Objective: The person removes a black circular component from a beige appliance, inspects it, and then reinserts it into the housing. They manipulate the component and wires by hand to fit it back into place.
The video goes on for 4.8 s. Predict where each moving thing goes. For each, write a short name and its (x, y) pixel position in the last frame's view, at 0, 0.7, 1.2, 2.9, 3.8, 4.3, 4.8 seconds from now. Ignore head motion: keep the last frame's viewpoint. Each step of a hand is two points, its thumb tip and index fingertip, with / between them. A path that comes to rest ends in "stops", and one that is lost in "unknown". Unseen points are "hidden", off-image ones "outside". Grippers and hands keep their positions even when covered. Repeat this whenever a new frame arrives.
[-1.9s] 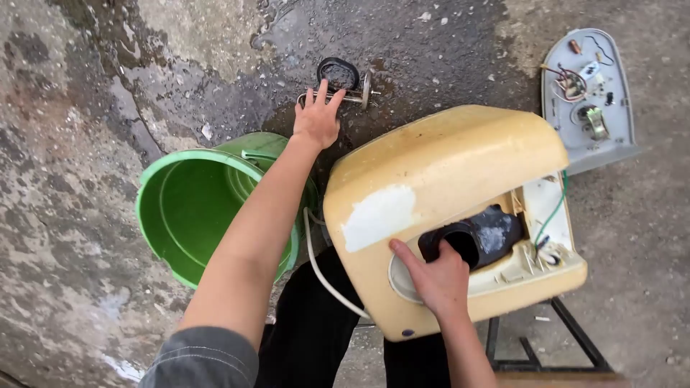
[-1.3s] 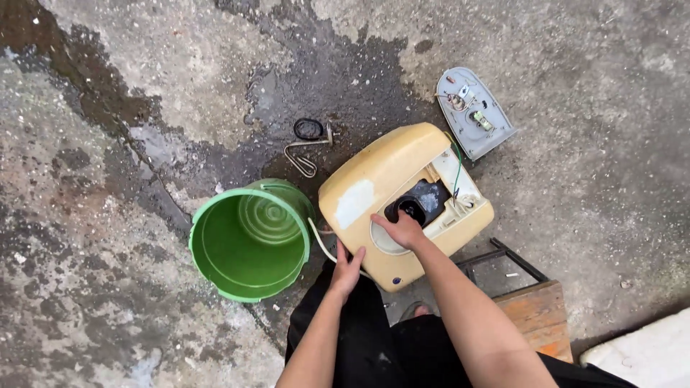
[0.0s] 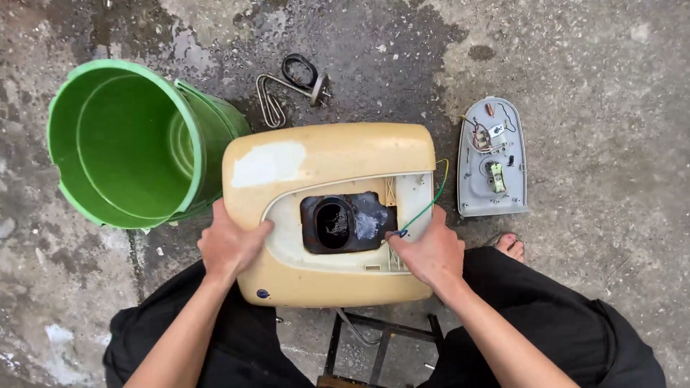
beige water heater housing: (332, 216) (342, 210) (324, 242) (348, 236) stops
metal socket wrench: hidden hidden hidden (311, 254) (290, 262) (222, 337) hidden
left hand: (269, 221)/(234, 204) (280, 192)/(249, 170) (265, 230)/(237, 209) (321, 254)/(321, 254) (294, 255)/(288, 255) (196, 230)/(194, 227) (316, 105)/(303, 83)
right hand: (392, 238)/(431, 209) (391, 240)/(421, 233) (392, 266)/(433, 229) unknown

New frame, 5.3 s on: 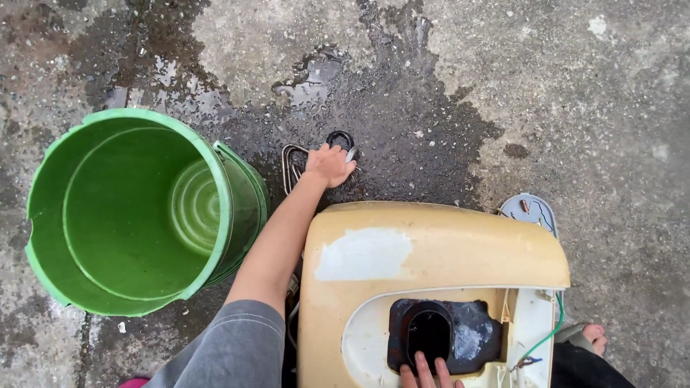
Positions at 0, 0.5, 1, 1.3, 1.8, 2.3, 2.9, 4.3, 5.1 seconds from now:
metal heating element with oval flange: (318, 162) (288, 45) (341, 339) (390, 382) outside outside outside outside (413, 382)
black rubber gasket ring: (341, 143) outside (344, 269) (389, 326) outside (404, 375) outside outside outside
left hand: (352, 159)/(340, 158) (288, 37)/(292, 8) (261, 371)/(340, 327) outside/(388, 383) outside outside outside outside outside
right hand: (406, 363)/(405, 360) (376, 361)/(399, 321) (385, 359)/(407, 330) (471, 381)/(477, 371) outside outside outside outside outside

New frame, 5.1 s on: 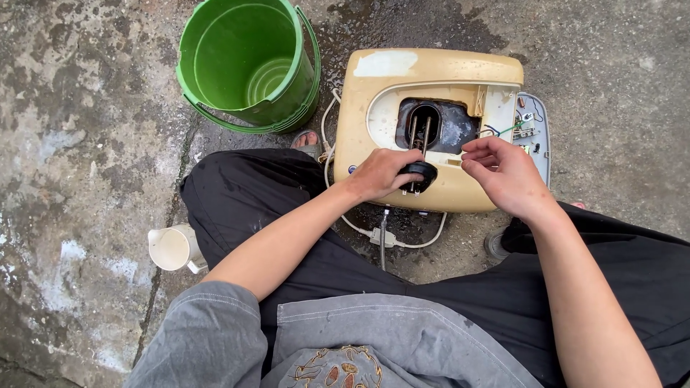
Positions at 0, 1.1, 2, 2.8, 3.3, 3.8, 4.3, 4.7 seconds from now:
metal heating element with oval flange: (417, 156) (418, 129) (422, 112) stops
black rubber gasket ring: (416, 176) (418, 125) (424, 108) (421, 109) (419, 110) (418, 105) (415, 111) (417, 113)
left hand: (421, 173)/(424, 166) (424, 104)/(424, 104) (418, 85)/(427, 94) (413, 92)/(416, 95) (409, 111)/(408, 107) (407, 117)/(410, 82) (402, 141)/(421, 81) (412, 145)/(427, 81)
right hand: (464, 166)/(466, 151) (427, 141)/(432, 120) (433, 135)/(433, 101) (428, 135)/(432, 99) (420, 136)/(430, 98) (422, 137)/(430, 96) (424, 135)/(426, 102) (418, 136)/(424, 110)

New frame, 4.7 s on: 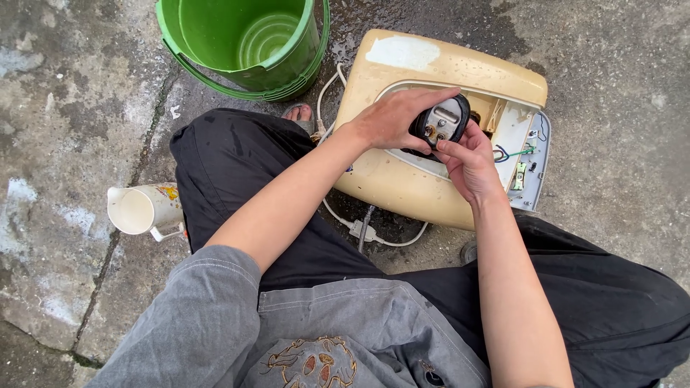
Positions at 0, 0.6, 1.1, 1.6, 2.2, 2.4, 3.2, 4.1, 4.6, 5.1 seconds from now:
black rubber gasket ring: (442, 120) (447, 116) (444, 118) (448, 118) (445, 118) (448, 117) (439, 123) (439, 119) (432, 117) (428, 118)
left hand: (428, 153)/(461, 87) (431, 153)/(450, 80) (431, 156)/(448, 88) (431, 149)/(448, 98) (428, 135)/(442, 110) (429, 135)/(441, 111) (430, 118)/(429, 120) (427, 127)/(425, 128) (421, 128)/(419, 121) (423, 131)/(410, 128)
right hand: (438, 146)/(450, 118) (443, 143)/(460, 106) (449, 144)/(463, 109) (450, 147)/(465, 111) (441, 155)/(459, 107) (446, 153)/(462, 113) (470, 117)/(477, 113) (444, 136)/(445, 149) (436, 134)/(437, 147) (436, 133)/(435, 145)

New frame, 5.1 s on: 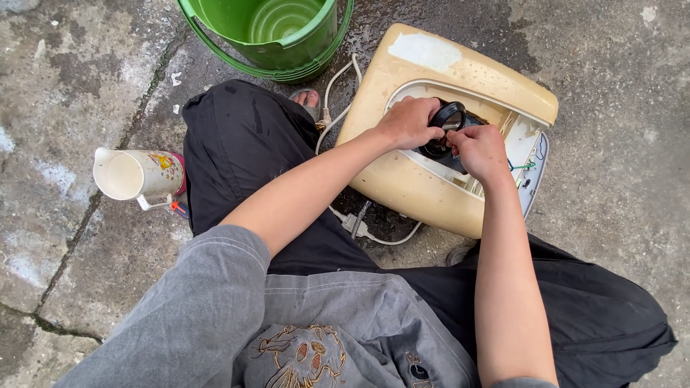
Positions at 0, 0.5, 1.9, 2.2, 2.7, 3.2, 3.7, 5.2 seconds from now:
left hand: (441, 131)/(429, 126) (441, 129)/(431, 122) (439, 122)/(450, 98) (440, 121)/(450, 98) (440, 124)/(451, 101) (437, 124)/(432, 112) (437, 120)/(429, 110) (444, 123)/(429, 128)
right hand: (453, 135)/(449, 147) (453, 135)/(452, 149) (451, 132)/(460, 113) (453, 128)/(467, 108) (451, 129)/(467, 113) (446, 133)/(457, 122) (450, 151)/(449, 141) (469, 126)/(467, 128)

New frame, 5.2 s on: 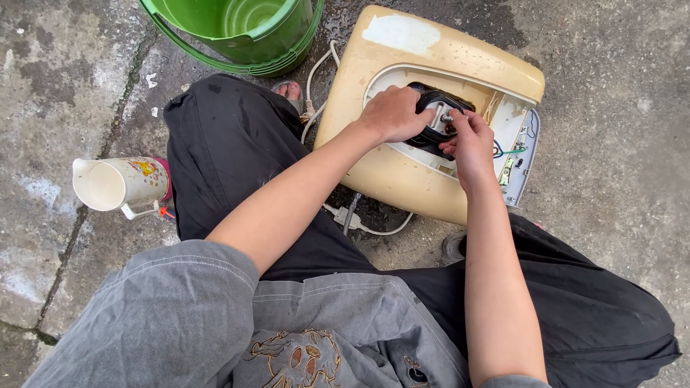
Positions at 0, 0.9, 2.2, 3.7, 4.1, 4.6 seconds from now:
metal heating element with oval flange: (440, 119) (431, 112) (442, 116) (431, 121) (424, 115) (422, 121)
black rubber gasket ring: (438, 115) (430, 110) (442, 111) (430, 118) (425, 109) (426, 113)
left hand: (430, 111)/(415, 117) (417, 97)/(412, 98) (427, 111)/(425, 103) (421, 100)/(415, 103) (426, 91)/(420, 92) (423, 92)/(414, 93)
right hand: (457, 111)/(455, 113) (441, 116)/(446, 115) (435, 126)/(446, 111) (454, 134)/(449, 109) (451, 140)/(440, 109) (444, 145)/(439, 119)

